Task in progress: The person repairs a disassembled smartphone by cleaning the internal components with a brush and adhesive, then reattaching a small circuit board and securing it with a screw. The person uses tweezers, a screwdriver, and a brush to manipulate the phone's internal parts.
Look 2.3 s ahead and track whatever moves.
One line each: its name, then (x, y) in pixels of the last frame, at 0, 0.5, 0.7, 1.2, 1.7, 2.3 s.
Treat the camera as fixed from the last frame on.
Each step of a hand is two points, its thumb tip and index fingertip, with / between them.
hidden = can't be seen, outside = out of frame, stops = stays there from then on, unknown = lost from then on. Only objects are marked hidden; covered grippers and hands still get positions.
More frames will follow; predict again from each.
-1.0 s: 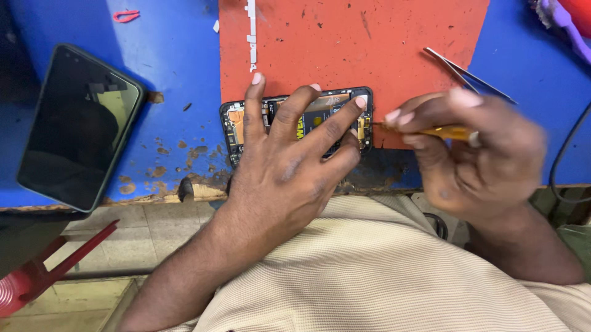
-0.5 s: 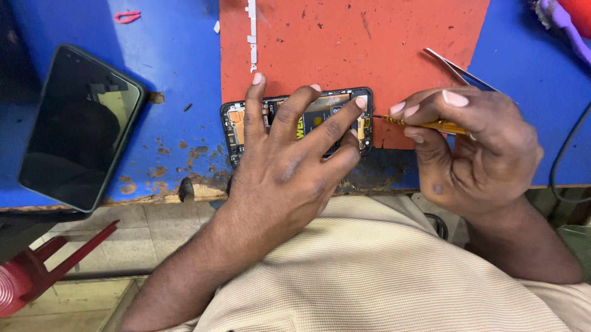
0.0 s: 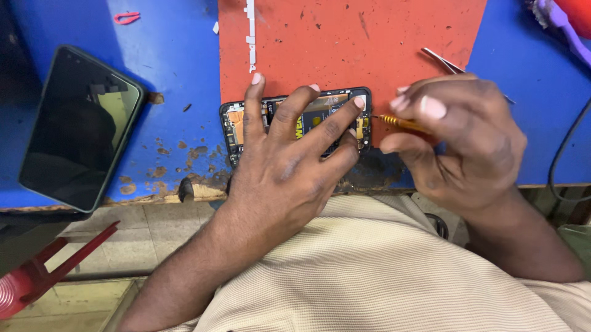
orange precision screwdriver: (412, 125) (428, 126) (457, 119) (372, 118) (362, 115) (377, 100)
right hand: (387, 137)/(419, 111) (411, 119)/(451, 93) (427, 109)/(474, 74) (368, 134)/(375, 108) (365, 122)/(381, 106) (379, 109)/(391, 91)

